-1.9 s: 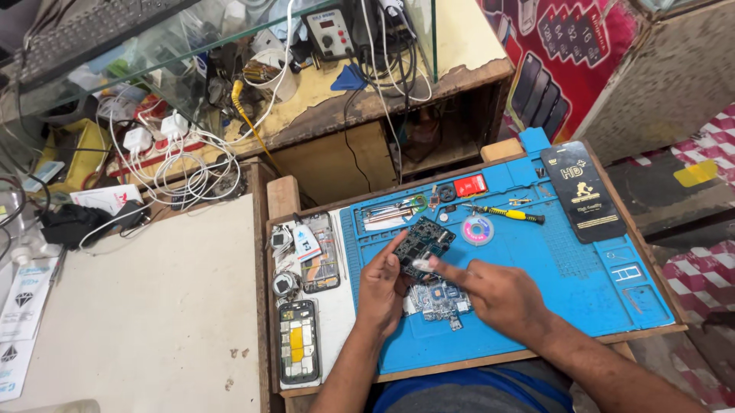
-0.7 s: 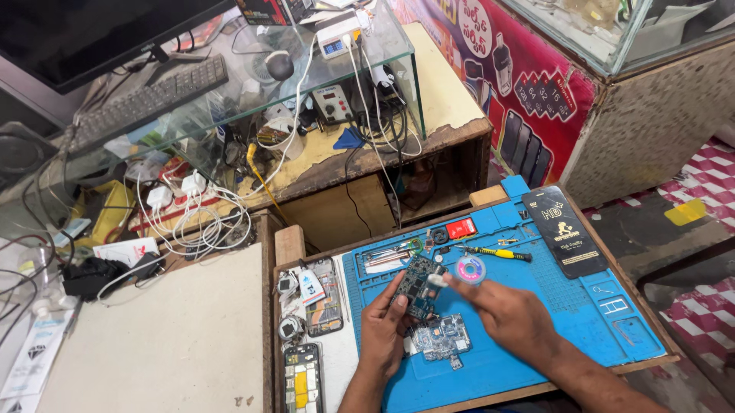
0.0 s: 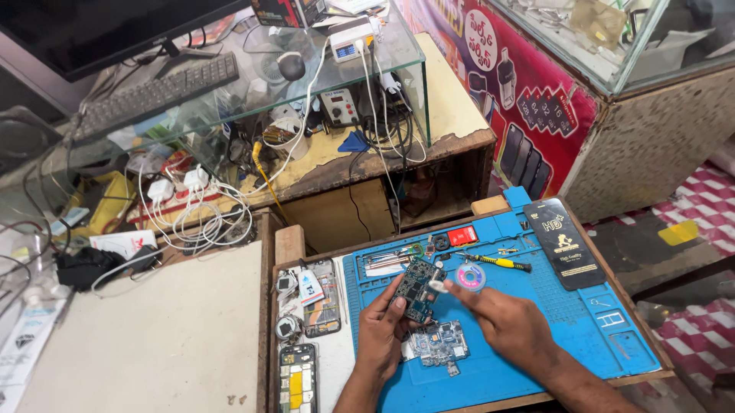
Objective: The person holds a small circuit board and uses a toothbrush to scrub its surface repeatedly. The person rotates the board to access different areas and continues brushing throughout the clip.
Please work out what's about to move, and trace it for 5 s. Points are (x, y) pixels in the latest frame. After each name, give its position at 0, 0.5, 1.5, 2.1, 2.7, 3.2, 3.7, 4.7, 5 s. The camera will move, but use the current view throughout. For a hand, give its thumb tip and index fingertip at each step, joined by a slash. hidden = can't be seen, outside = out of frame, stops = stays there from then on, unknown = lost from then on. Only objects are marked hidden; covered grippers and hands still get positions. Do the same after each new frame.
white toothbrush: (440, 287) (424, 307) (448, 280) (437, 292) (423, 311) (425, 311) (426, 308) (446, 282) (438, 293)
right hand: (471, 311)/(447, 282) (462, 326)/(434, 299) (473, 304)/(455, 274) (466, 316)/(445, 282) (453, 332)/(428, 303) (457, 331)/(428, 301) (458, 327)/(432, 298) (473, 307)/(453, 276) (467, 318)/(446, 284)

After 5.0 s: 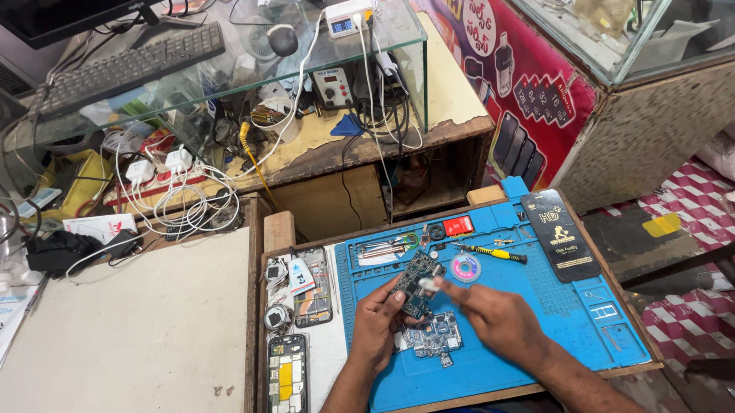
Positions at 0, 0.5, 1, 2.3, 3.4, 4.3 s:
dark green circuit board: (415, 282) (419, 287) (418, 282) (423, 301) (422, 290) (431, 301)
left hand: (403, 290)/(410, 272) (406, 294)/(416, 276) (402, 290)/(412, 273) (406, 294)/(416, 284) (400, 289)/(413, 280) (408, 292)/(421, 282)

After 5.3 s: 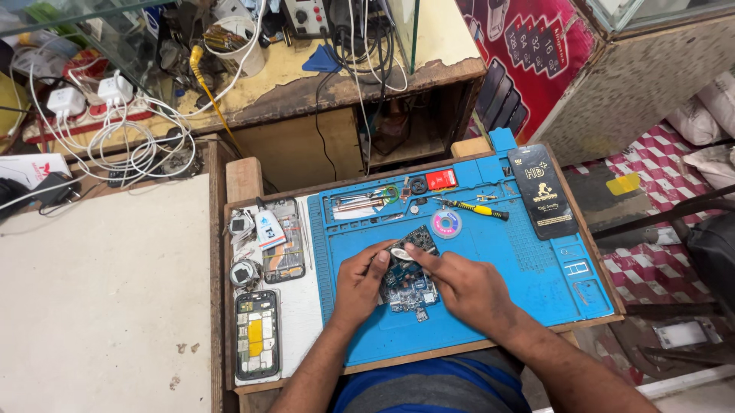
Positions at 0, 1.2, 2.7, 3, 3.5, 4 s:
dark green circuit board: (407, 263) (405, 259) (398, 251) (398, 252) (405, 245) (406, 251)
white toothbrush: (403, 254) (422, 236) (421, 235) (420, 235) (405, 255) (399, 266)
left hand: (387, 253)/(398, 243) (406, 270)/(406, 247) (399, 263)/(393, 265) stops
right hand: (438, 271)/(413, 239) (438, 261)/(425, 228) (439, 261)/(427, 228) (437, 260)/(427, 227) (431, 275)/(414, 243) (428, 283)/(405, 254)

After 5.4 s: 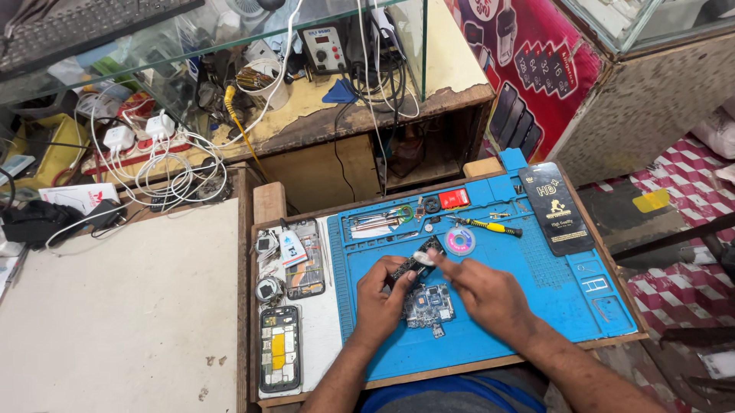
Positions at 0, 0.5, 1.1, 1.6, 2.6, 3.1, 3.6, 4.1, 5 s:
white toothbrush: (426, 259) (420, 263) (421, 261) (412, 276) (422, 259) (407, 279) (419, 264) (436, 247) (430, 254)
left hand: (413, 274)/(406, 275) (398, 266)/(403, 261) (399, 268)/(403, 265) (392, 263)/(398, 261) (393, 264)/(398, 264) (393, 263)/(397, 267) (395, 265)/(398, 272) stops
right hand: (451, 283)/(431, 248) (446, 284)/(427, 254) (447, 283)/(427, 250) (442, 295)/(420, 265) (446, 282)/(430, 249) (440, 297)/(412, 270) (446, 284)/(426, 254) (456, 273)/(440, 240) (450, 278)/(435, 246)

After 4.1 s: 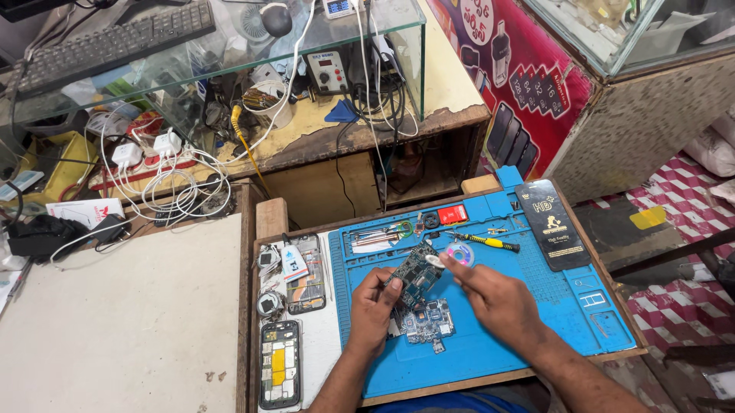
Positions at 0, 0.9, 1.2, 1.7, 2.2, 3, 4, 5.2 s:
dark green circuit board: (416, 273) (415, 274) (416, 275) (416, 278) (418, 276) (418, 281) (423, 281) (428, 289)
white toothbrush: (436, 262) (431, 268) (435, 263) (427, 273) (418, 283) (425, 274) (421, 283) (422, 283)
left hand: (397, 281)/(399, 286) (398, 282)/(399, 289) (399, 281)/(401, 289) (398, 282)/(399, 289) (398, 282)/(399, 288) (403, 286)/(403, 290) (411, 292)/(409, 293) (417, 299)/(412, 298)
right hand: (457, 288)/(440, 255) (451, 292)/(436, 260) (455, 289)/(440, 256) (449, 297)/(433, 264) (444, 305)/(425, 272) (448, 299)/(432, 263) (442, 306)/(423, 270) (443, 304)/(426, 271)

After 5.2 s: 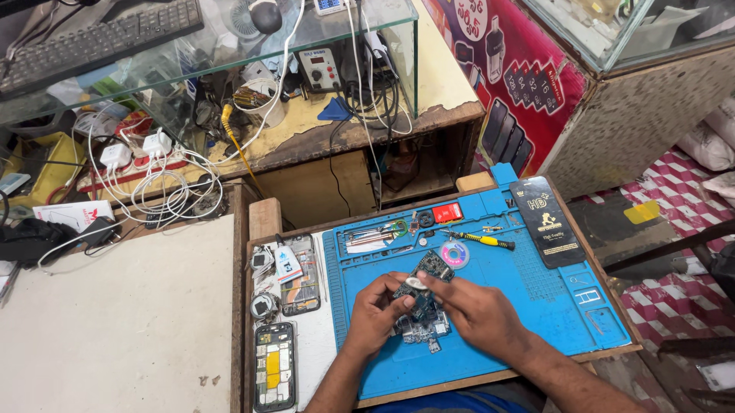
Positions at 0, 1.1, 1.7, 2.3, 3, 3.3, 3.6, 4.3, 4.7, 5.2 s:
white toothbrush: (417, 283) (429, 265) (418, 280) (420, 280) (417, 283) (426, 270) (424, 274) (425, 271) (416, 283) (418, 277)
right hand: (438, 304)/(420, 271) (450, 289)/(432, 255) (442, 300)/(420, 266) (445, 300)/(423, 270) (440, 304)/(420, 270) (450, 295)/(431, 260) (447, 297)/(429, 261) (447, 293)/(428, 258) (438, 305)/(419, 273) (441, 300)/(423, 263)

